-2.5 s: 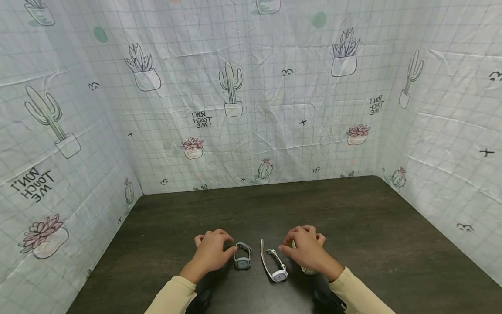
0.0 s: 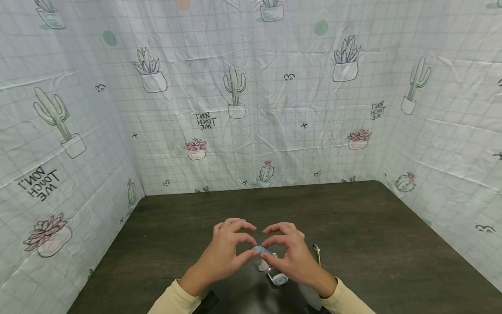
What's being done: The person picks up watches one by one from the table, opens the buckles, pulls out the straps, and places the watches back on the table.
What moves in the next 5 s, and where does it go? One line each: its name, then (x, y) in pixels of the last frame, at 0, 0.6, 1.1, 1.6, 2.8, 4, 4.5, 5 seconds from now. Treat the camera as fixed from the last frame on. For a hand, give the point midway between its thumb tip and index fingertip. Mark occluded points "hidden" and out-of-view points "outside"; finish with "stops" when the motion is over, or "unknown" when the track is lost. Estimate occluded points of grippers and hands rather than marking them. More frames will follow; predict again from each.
blue-gray strap watch: (261, 258) (261, 258) (261, 259) (260, 257) (263, 263) (268, 270) stops
left hand: (261, 252) (261, 253) (259, 251) (259, 250) (266, 256) (262, 266) stops
right hand: (264, 254) (265, 255) (266, 257) (267, 259) (267, 261) (270, 268) (269, 270) (269, 265)

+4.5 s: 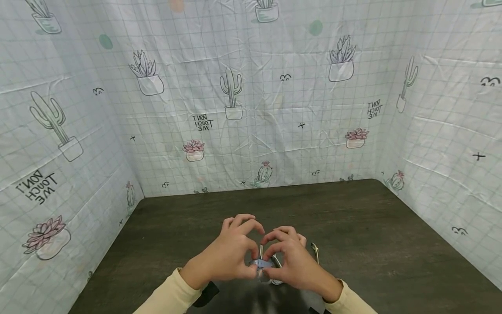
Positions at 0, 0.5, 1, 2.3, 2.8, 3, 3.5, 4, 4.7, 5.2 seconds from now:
left hand: (258, 266) (258, 262) (260, 267) (258, 267) (253, 260) (256, 261) (265, 259) (260, 251) (265, 253) (266, 252)

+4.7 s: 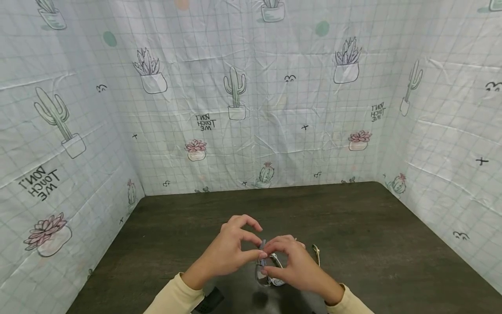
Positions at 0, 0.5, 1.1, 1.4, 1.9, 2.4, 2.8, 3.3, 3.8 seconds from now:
blue-gray strap watch: (263, 266) (265, 266) (268, 265) (267, 264) (265, 265) (259, 268) (250, 270) (244, 284) (238, 278)
left hand: (268, 254) (268, 254) (266, 268) (268, 268) (265, 271) (258, 273) (248, 274) (240, 280) (235, 274)
right hand: (265, 265) (263, 264) (267, 261) (267, 261) (269, 258) (272, 255) (274, 250) (262, 259) (257, 246)

